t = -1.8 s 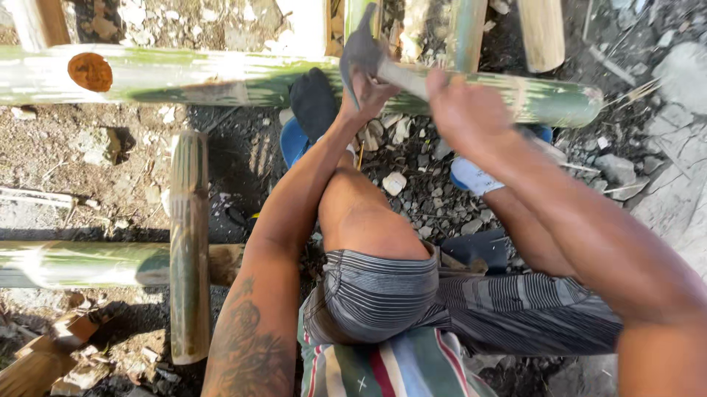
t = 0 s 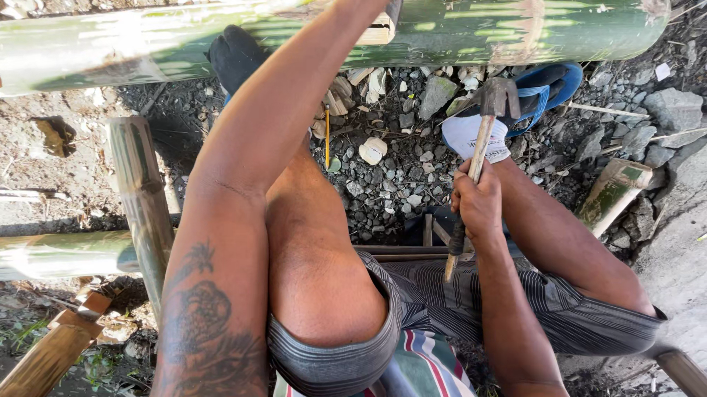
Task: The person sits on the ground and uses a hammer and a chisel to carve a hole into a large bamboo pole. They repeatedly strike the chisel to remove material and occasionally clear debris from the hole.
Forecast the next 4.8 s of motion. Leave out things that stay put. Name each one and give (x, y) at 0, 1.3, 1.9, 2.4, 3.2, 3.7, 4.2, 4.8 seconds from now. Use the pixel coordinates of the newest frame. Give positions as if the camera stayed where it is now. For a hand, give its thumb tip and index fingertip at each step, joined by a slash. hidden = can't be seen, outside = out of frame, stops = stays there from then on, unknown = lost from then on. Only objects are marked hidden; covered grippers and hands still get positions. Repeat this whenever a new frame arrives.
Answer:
claw hammer with wooden handle: (482, 149) hidden outside (508, 23) (494, 93) (502, 95) (592, 56) outside
wooden-handled chisel: hidden hidden outside outside outside outside (399, 16) outside
right hand: (459, 175)/(462, 170) (459, 125)/(459, 124) outside (488, 38)/(498, 23) (482, 118)/(482, 113) (487, 116)/(488, 113) (569, 68)/(567, 67) (581, 43)/outside

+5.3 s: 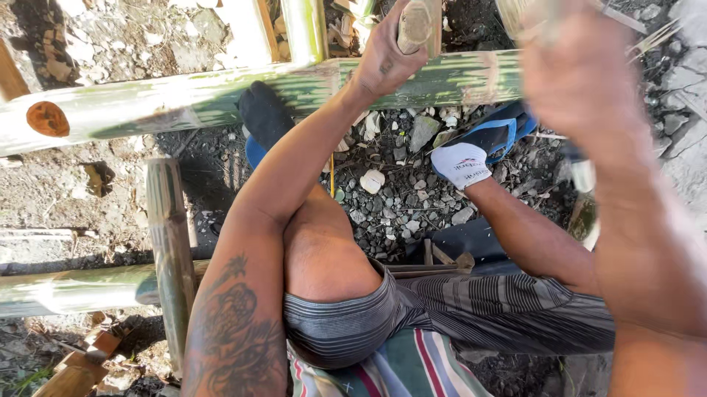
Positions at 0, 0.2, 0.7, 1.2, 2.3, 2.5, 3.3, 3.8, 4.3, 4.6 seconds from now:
claw hammer with wooden handle: (558, 77) (661, 70) (621, 96) (437, 95) (446, 157) (442, 163) (477, 125) (496, 87) (576, 11) (479, 6)
wooden-handled chisel: (411, 33) (410, 34) (411, 40) (372, 49) (386, 83) (349, 42) hidden hidden (356, 67) (382, 9)
left hand: (424, 50)/(422, 7) (424, 48)/(419, 4) (427, 56)/(423, 20) (392, 54)/(383, 38) (388, 96)/(394, 76) (342, 16)/(351, 23) unknown
right hand: (497, 66)/(515, 46) (486, 71)/(500, 53) (510, 51)/(532, 40) (440, 119)/(445, 112) (436, 172)/(438, 170) (434, 177)/(435, 176) (462, 144)/(463, 141) (477, 26)/(477, 30) (430, 62)/(435, 55) (471, 19)/(476, 2)

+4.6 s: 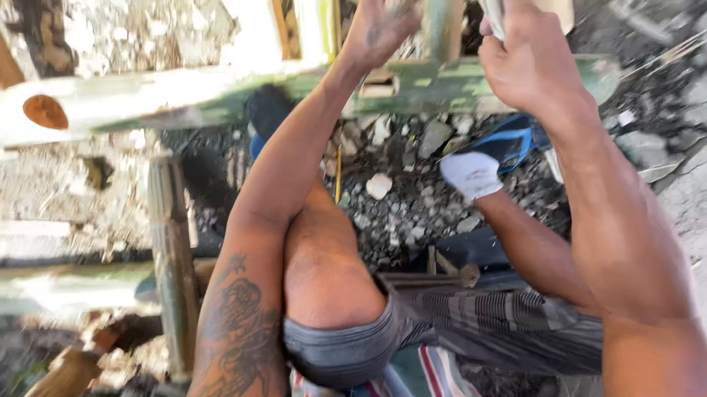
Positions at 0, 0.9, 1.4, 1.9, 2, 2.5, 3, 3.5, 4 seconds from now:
claw hammer with wooden handle: (494, 17) (498, 88) (460, 117) (450, 129) (460, 125) (545, 71) (540, 77) (568, 91) (483, 38)
wooden-handled chisel: (392, 13) (388, 20) (391, 62) (394, 51) (379, 38) (394, 42) (380, 36) (374, 33) (371, 39)
left hand: (414, 15)/(409, 3) (404, 31)/outside (402, 68)/(396, 47) (430, 27)/(422, 18) (416, 19)/(410, 19) (420, 32)/(406, 37) (402, 30)/(393, 18) (394, 33)/(382, 9) (391, 42)/(386, 23)
right hand: (486, 30)/(491, 12) (464, 64)/(470, 54) (452, 137)/(455, 130) (443, 148)/(445, 143) (451, 144)/(451, 139) (488, 87)/(502, 60) (512, 57)/(526, 34) (487, 56)/(502, 28) (461, 65)/(479, 31)

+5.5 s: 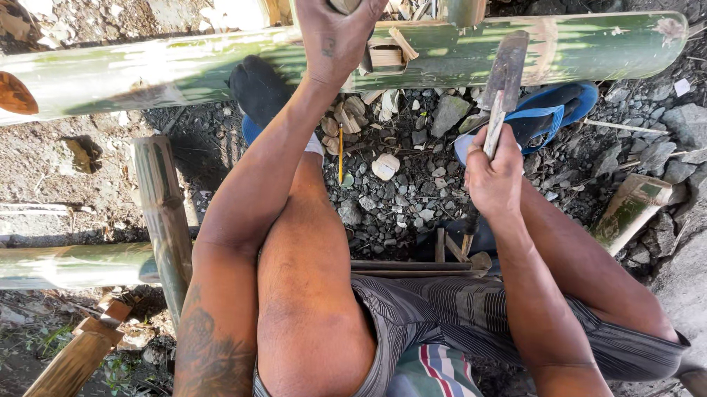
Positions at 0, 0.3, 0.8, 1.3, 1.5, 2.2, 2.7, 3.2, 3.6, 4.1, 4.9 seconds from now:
claw hammer with wooden handle: (496, 119) (496, 127) (495, 129) (555, 64) (421, 47) (515, 151) (591, 236) (420, 7) (401, 84) (493, 147) (579, 117)
wooden-handled chisel: (353, 24) (351, 26) (356, 28) (365, 42) (359, 37) (345, 34) (349, 46) (354, 54) (367, 73) (410, 41) (424, 42)
left hand: outside (384, 4)/outside outside/(374, 5) (393, 7)/(388, 24) (384, 15)/(384, 17) (384, 25)/outside (388, 48)/(365, 29) (385, 57)/(368, 45) (393, 77)/(364, 31) (446, 9)/(435, 4) (456, 42)/(447, 22)
right hand: (473, 146)/(477, 144) (476, 148)/(479, 145) (473, 146)/(477, 146) (530, 78)/(528, 57) (465, 70)/(474, 61) (502, 99)/(514, 91) (570, 49)/(554, 57) (457, 93)/(477, 60) (429, 123)/(434, 105) (475, 167)/(476, 164) (559, 111)/(556, 114)

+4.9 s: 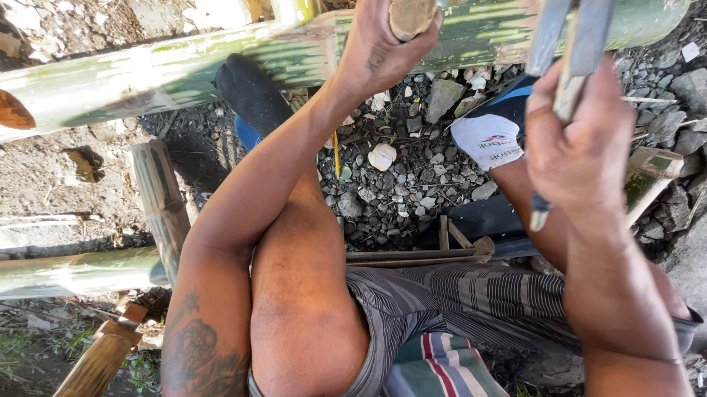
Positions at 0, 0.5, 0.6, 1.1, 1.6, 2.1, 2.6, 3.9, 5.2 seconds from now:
claw hammer with wooden handle: (570, 88) (609, 58) (653, 48) (660, 53) (507, 34) (482, 122) (471, 136) (344, 17) (458, 53)
wooden-handled chisel: (407, 24) (414, 29) (413, 26) (422, 33) (426, 25) outside hidden (324, 29) (324, 34)
left hand: (439, 21)/(428, 1) (440, 30)/(434, 21) (442, 23)/(436, 18) (445, 44)/(444, 2) (435, 57)/(437, 21) (445, 12)/outside unknown
right hand: (549, 84)/(546, 87) (554, 69)/(597, 18) (534, 67)/(567, 21) (550, 81)/(578, 42) (550, 86)/(571, 67) (471, 143)/(478, 140) (459, 152)/(461, 150) (405, 60)/(409, 27) (455, 78)/(471, 69)

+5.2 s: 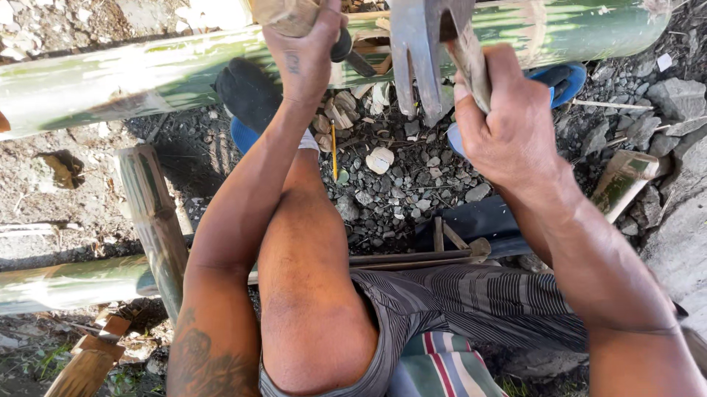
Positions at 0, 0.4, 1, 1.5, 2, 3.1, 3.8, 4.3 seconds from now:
claw hammer with wooden handle: (464, 55) (345, 27) (510, 45) (459, 63) (494, 118) (462, 41) (476, 76) (501, 89)
wooden-handled chisel: (326, 33) (331, 42) (364, 50) (392, 63) (427, 70) (391, 41) (376, 75) (377, 105)
left hand: (335, 6)/(330, 4) (361, 34)/(355, 22) (411, 64)/(395, 30) (425, 80)/(404, 41) (445, 88)/(444, 47) (433, 38)/(428, 19) (387, 59)/(381, 37) (400, 77)/(401, 45)
right hand: (460, 80)/(476, 71) (398, 68)/(395, 20) (494, 87)/(506, 68) (473, 115)/(493, 88) (480, 135)/(485, 132) (502, 84)/(516, 53) (503, 129)/(522, 105) (505, 133)/(520, 124)

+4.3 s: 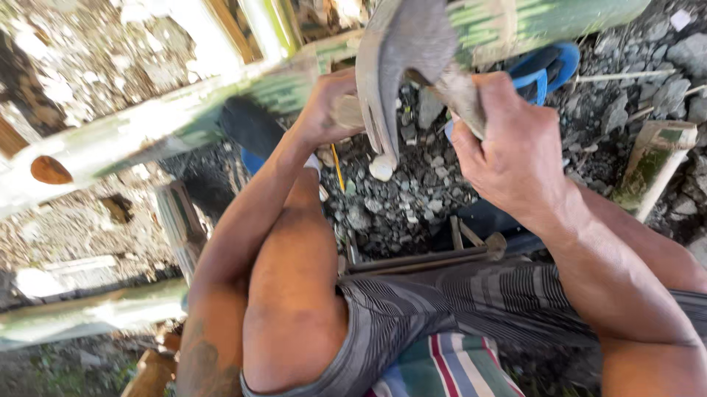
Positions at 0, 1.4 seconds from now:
claw hammer with wooden handle: (447, 79) (475, 201)
wooden-handled chisel: (349, 110) (373, 120)
left hand: (365, 82)/(363, 52) (390, 152)/(405, 120)
right hand: (459, 121)/(472, 110) (451, 204)/(455, 191)

